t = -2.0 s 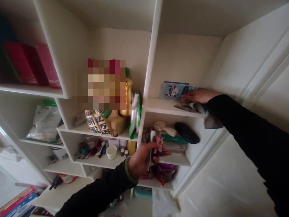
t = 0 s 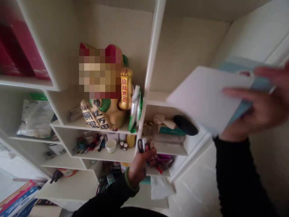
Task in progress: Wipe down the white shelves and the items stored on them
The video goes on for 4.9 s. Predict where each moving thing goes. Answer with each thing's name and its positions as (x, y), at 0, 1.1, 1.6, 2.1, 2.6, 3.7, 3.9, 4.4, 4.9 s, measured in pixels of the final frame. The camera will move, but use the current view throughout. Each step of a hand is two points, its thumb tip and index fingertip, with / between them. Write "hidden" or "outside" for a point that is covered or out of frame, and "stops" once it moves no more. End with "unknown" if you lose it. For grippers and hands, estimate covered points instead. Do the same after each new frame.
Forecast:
grey cloth with blue trim: (201, 108) (201, 108) (201, 108) (201, 108) (201, 108) (201, 108) (201, 108) (198, 101) (160, 94)
bunch of black scissors and small items: (144, 149) (147, 155) (137, 156) (136, 164) (135, 169) (138, 177) (133, 173) (129, 175) (121, 174)
stack of blue leaflets: (217, 96) (174, 164) (171, 161) (158, 165) (150, 169) (151, 177) (148, 174) (147, 179) (140, 176)
left hand: (160, 150)/(151, 152) (157, 160)/(149, 151) (148, 158)/(140, 155) (146, 166)/(140, 162) (144, 169)/(137, 166) (150, 178)/(144, 175) (147, 172)/(143, 168) (141, 174)/(139, 168) (133, 173)/(132, 169)
right hand: (226, 90)/(212, 86) (177, 165)/(177, 163) (183, 163)/(188, 162) (170, 160)/(168, 162) (156, 174)/(155, 172) (159, 186)/(157, 186) (161, 180)/(160, 170) (187, 86)/(190, 90) (156, 95)/(155, 91)

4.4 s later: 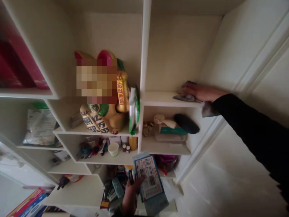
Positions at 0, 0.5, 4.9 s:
grey cloth with blue trim: (196, 98) (157, 95) hidden
bunch of black scissors and small items: (132, 177) (125, 177) (147, 125)
stack of blue leaflets: (150, 181) (143, 178) (166, 116)
left hand: (144, 176)/(142, 169) (136, 175)/(135, 172) (149, 117)/(152, 113)
right hand: (183, 84)/(187, 87) (154, 95)/(153, 91) unknown

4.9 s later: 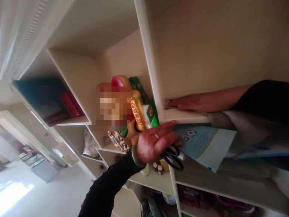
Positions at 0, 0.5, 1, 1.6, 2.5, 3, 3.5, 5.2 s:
grey cloth with blue trim: hidden hidden (252, 151) (279, 151) outside outside outside (247, 88)
bunch of black scissors and small items: (172, 157) (174, 155) (173, 153) (174, 150) (174, 148) (176, 145) (181, 152) (171, 166)
stack of blue leaflets: (205, 143) (201, 143) (199, 142) (199, 136) (202, 139) (204, 136) (221, 137) (205, 157)
left hand: (174, 143)/(179, 137) (174, 141)/(178, 137) (174, 140)/(178, 137) (169, 139)/(177, 132) (166, 140)/(176, 130) (168, 141)/(177, 125) (182, 145)/(180, 128) (183, 167)/(182, 142)

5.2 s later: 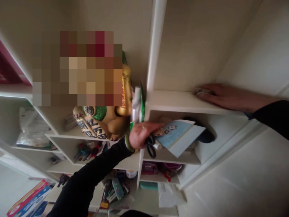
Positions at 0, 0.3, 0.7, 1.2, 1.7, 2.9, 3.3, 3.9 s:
grey cloth with blue trim: (202, 92) (175, 91) (160, 93) (155, 87) (155, 91) outside outside outside
bunch of black scissors and small items: (151, 145) (149, 144) (147, 140) (147, 136) (147, 133) (177, 115) (191, 120) (190, 121)
stack of blue leaflets: (178, 136) (177, 135) (174, 130) (174, 127) (173, 127) (214, 104) (216, 110) (213, 108)
left hand: (160, 146)/(164, 125) (159, 143)/(163, 126) (158, 142)/(157, 125) (156, 138)/(157, 122) (153, 135)/(157, 121) (176, 117)/(182, 103) (179, 118)/(184, 110) (177, 116)/(184, 110)
right hand: (196, 94)/(196, 90) (170, 94)/(164, 91) (159, 98)/(153, 94) (154, 93)/(149, 90) (150, 93)/(148, 96) (248, 98)/(234, 105) unknown

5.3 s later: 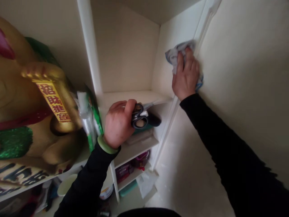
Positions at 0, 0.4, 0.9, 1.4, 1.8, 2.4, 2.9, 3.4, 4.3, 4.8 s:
grey cloth with blue trim: (181, 55) (170, 104) (188, 72) (197, 37) (175, 109) (180, 100) (163, 149) (203, 80) outside outside
bunch of black scissors and small items: (139, 117) (139, 115) (137, 115) (135, 118) (135, 118) (130, 119) (128, 118) (133, 120) (133, 121) (135, 121)
left hand: (134, 115)/(137, 107) (135, 115)/(136, 106) (137, 115)/(136, 107) (135, 116)/(136, 105) (135, 115)/(136, 105) (133, 116)/(133, 103) (130, 116)/(131, 103) (133, 118)/(134, 105) (134, 123)/(135, 108) (134, 124)/(136, 110)
right hand: (173, 71)/(177, 53) (172, 109)/(172, 97) (173, 85)/(183, 66) (190, 54)/(190, 43) (166, 116)/(168, 106) (172, 110)/(172, 100) (160, 159)/(157, 151) (193, 95)/(208, 75) outside outside

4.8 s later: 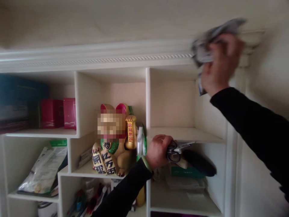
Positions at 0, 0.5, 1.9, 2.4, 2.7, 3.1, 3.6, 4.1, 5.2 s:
grey cloth with blue trim: (211, 42) (146, 41) (136, 52) (163, 55) (120, 55) (182, 51) (254, 57) (159, 55) (231, 48)
bunch of black scissors and small items: (173, 153) (174, 153) (178, 154) (180, 154) (179, 152) (177, 154) (175, 154) (175, 154) (178, 154)
right hand: (202, 68)/(205, 50) (142, 53)/(135, 44) (128, 73)/(120, 63) (147, 80)/(144, 68) (115, 78)/(108, 68) (166, 74)/(160, 64) (218, 69)/(221, 57) (152, 80)/(146, 60) (208, 65)/(220, 47)

